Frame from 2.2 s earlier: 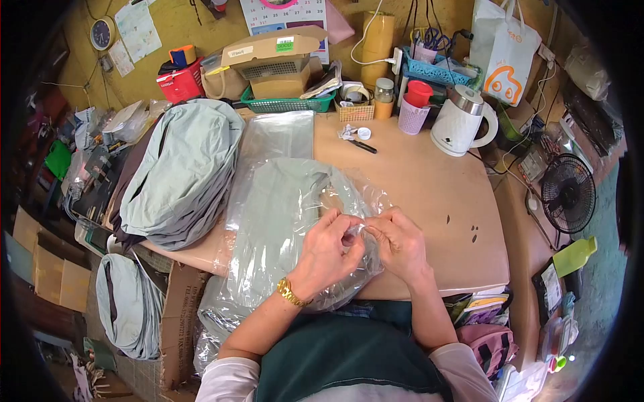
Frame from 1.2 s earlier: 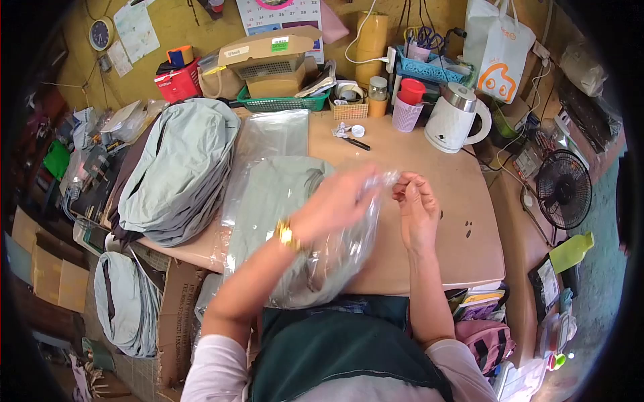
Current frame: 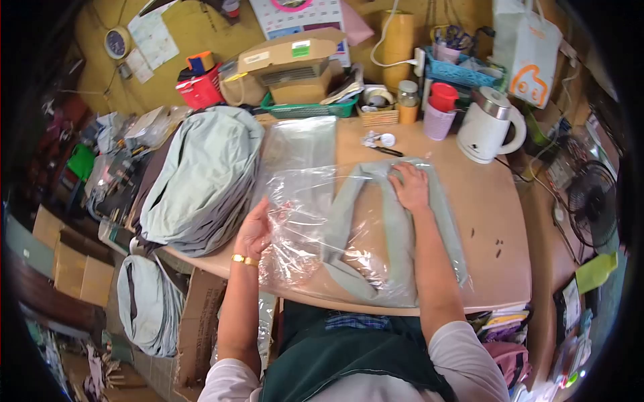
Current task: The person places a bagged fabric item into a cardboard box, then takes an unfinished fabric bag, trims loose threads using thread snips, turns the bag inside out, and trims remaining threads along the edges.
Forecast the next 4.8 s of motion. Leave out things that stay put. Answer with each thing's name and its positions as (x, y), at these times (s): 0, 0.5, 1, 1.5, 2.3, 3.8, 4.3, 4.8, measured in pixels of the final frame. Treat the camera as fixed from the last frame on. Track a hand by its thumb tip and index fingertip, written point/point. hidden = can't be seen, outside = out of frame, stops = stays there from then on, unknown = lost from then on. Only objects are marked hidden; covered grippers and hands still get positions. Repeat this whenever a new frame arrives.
pale green bag in clear plastic sleeve: (382, 231) (380, 233) (387, 234) (390, 234) (388, 235) (392, 231) (213, 310) (249, 330)
left hand: (269, 199)/(279, 200) (262, 238)/(258, 243) (277, 258)/(271, 252) (356, 226)/(350, 196) (311, 215)/(295, 194) (293, 225)/(278, 220) (173, 362)/(169, 363) (237, 362)/(235, 369)
right hand: (390, 177)/(395, 166) (398, 175)/(403, 165) (399, 175)/(404, 165) (390, 182)/(396, 171) (398, 179)/(415, 164) (428, 245)/(434, 222) (214, 312)/(205, 310) (252, 311)/(243, 303)

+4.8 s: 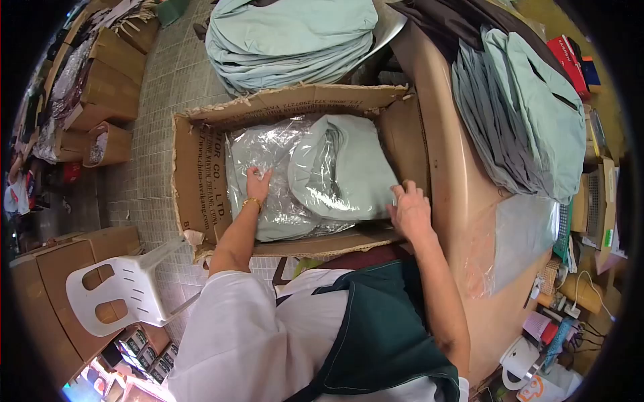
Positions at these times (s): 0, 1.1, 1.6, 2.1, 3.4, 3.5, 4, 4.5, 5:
pale green bag in clear plastic sleeve: (327, 173) (325, 174) (323, 176) (395, 224) stops
pale green fabric bag with brown lining: (533, 106) (533, 106) (533, 106) (533, 106) (473, 295) (474, 306) (466, 297) (469, 304) (477, 310)
black thread snips: (534, 280) (534, 280) (534, 280) (527, 289) hidden hidden (502, 303) (502, 316) (502, 314)
left hand: (271, 170)/(255, 167) (267, 181)/(261, 161) (272, 170)/(267, 165) (549, 177)/(566, 169) unknown
right hand: (390, 208)/(395, 190) (519, 306)/(524, 300) (518, 293)/(522, 292) (528, 295)/(531, 296) (466, 355)/(473, 346) (472, 357)/(478, 349) (503, 307)/(507, 311) (504, 315)/(508, 319) (505, 314)/(505, 316)

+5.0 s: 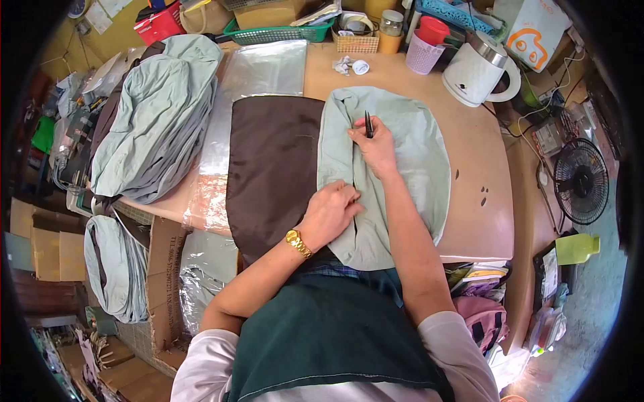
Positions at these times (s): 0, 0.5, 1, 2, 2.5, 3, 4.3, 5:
pale green fabric bag with brown lining: (340, 173) (338, 172) (336, 172) (343, 173) (340, 174) (354, 176) (341, 179) (353, 182)
black thread snips: (368, 126) (377, 162) (389, 197) (392, 196) (390, 196) (447, 231) (456, 201) (381, 148)
left hand: (360, 209)/(358, 196) (343, 194)/(337, 196) (350, 188)/(350, 194) (310, 166)/(315, 184) (314, 202)/(299, 206) (365, 257)/(380, 226) (363, 232)/(360, 181) (312, 164)/(305, 143)
right hand: (348, 132)/(357, 128) (373, 170)/(377, 153) (381, 202)/(390, 184) (383, 201)/(395, 183) (384, 201)/(392, 185) (445, 227)/(453, 225) (425, 192)/(426, 171) (372, 141)/(372, 142)

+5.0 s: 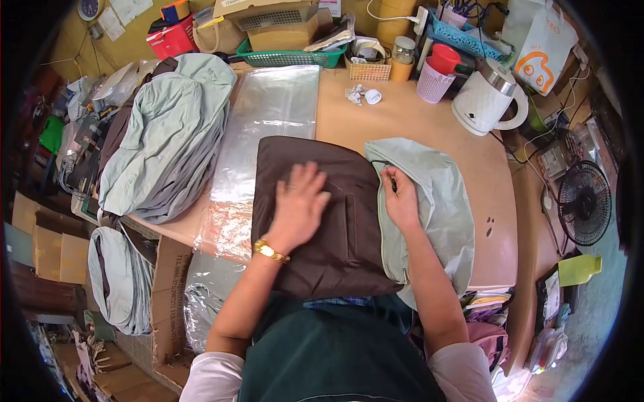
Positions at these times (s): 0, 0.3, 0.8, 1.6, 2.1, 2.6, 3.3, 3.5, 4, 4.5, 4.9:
pale green fabric bag with brown lining: (364, 216) (365, 226) (362, 226) (380, 231) (361, 241) (366, 263) (373, 273) (373, 278) (367, 279) (394, 210) (398, 206)
black thread snips: (392, 183) (387, 192) (376, 198) (414, 199) (312, 163) (345, 202) (302, 214) (298, 213) (320, 203) (389, 166) (353, 167)
left hand: (325, 198)/(318, 176) (346, 202)/(342, 194) (331, 188)/(329, 197) (276, 247)/(263, 227) (268, 189)/(254, 176) (243, 192)/(248, 178) (270, 196)/(281, 199) (276, 203)/(286, 207) (279, 209)/(284, 221) (252, 174)/(249, 159) (325, 176)/(319, 173)
right hand: (384, 176)/(383, 176) (381, 190)/(383, 183) (363, 201)/(372, 184) (408, 203)/(407, 192) (299, 168)/(309, 162) (327, 201)/(338, 198) (314, 224)/(310, 203) (314, 218)/(310, 205) (318, 214)/(322, 201) (388, 171)/(394, 153) (354, 173)/(354, 150)

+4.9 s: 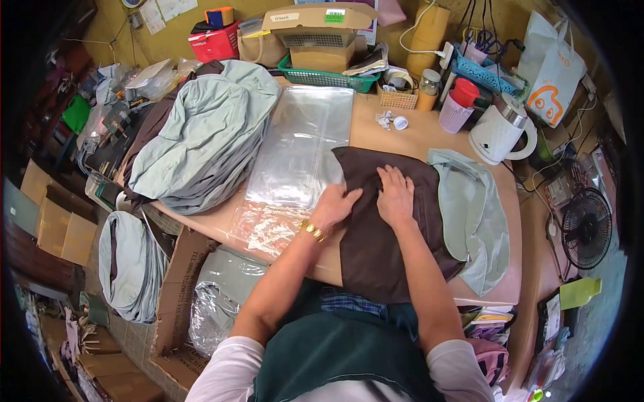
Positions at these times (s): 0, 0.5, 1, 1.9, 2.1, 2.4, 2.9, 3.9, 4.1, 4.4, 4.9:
pale green fabric bag with brown lining: (418, 221) (416, 210) (421, 212) (410, 206) (410, 207) (405, 210) (400, 209) (406, 207) (404, 208) (402, 208) (414, 212)
black thread snips: (380, 184) (392, 160) (393, 205) (359, 236) (352, 233) (368, 223) (359, 232) (383, 227) (359, 250) (346, 248) (394, 198)
left hand: (356, 188)/(350, 186) (330, 224)/(325, 209) (337, 246)/(330, 258) (302, 226)/(313, 239) (303, 229)/(315, 241) (303, 233)/(311, 244) (298, 238)/(309, 248) (330, 250)/(333, 262) (332, 250)/(334, 263) (333, 253)/(336, 264) (354, 246)/(339, 248)
right hand: (381, 190)/(382, 169) (391, 164)/(395, 148) (396, 211)/(397, 189) (360, 244)/(364, 234) (356, 240)/(363, 236) (366, 227)/(373, 219) (360, 238)/(366, 227) (379, 234)/(384, 224) (362, 257)/(366, 246) (353, 257)/(357, 251) (385, 199)/(398, 188)

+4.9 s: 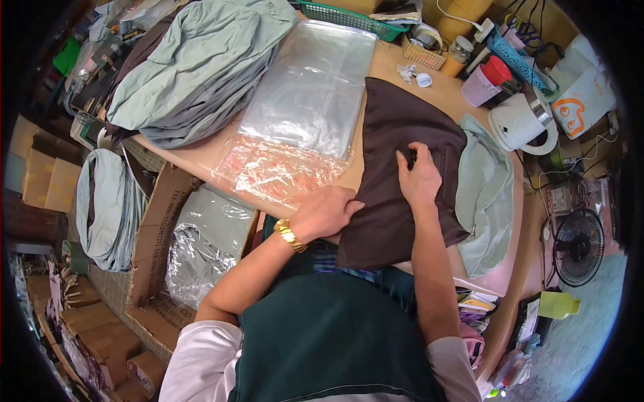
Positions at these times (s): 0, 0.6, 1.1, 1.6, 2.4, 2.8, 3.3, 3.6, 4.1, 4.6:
black thread snips: (410, 157) (411, 160) (366, 196) (361, 189) (361, 186) (365, 183) (358, 188) (386, 177) (424, 177) (422, 178)
left hand: (360, 202)/(342, 201) (335, 187)/(344, 190) (337, 191)/(342, 203) (340, 194)/(345, 205) (338, 193)/(344, 206) (338, 194)/(342, 209) (340, 197)/(344, 210) (295, 170)/(305, 168) (353, 198)/(342, 206) (369, 181)/(359, 179)
right hand: (399, 155)/(416, 146) (399, 161)/(411, 148) (367, 202)/(377, 194) (366, 199)/(378, 197) (364, 196)/(373, 188) (368, 192)/(379, 189) (362, 201)/(372, 196) (379, 181)/(395, 166) (412, 173)/(426, 167) (411, 173)/(424, 170)

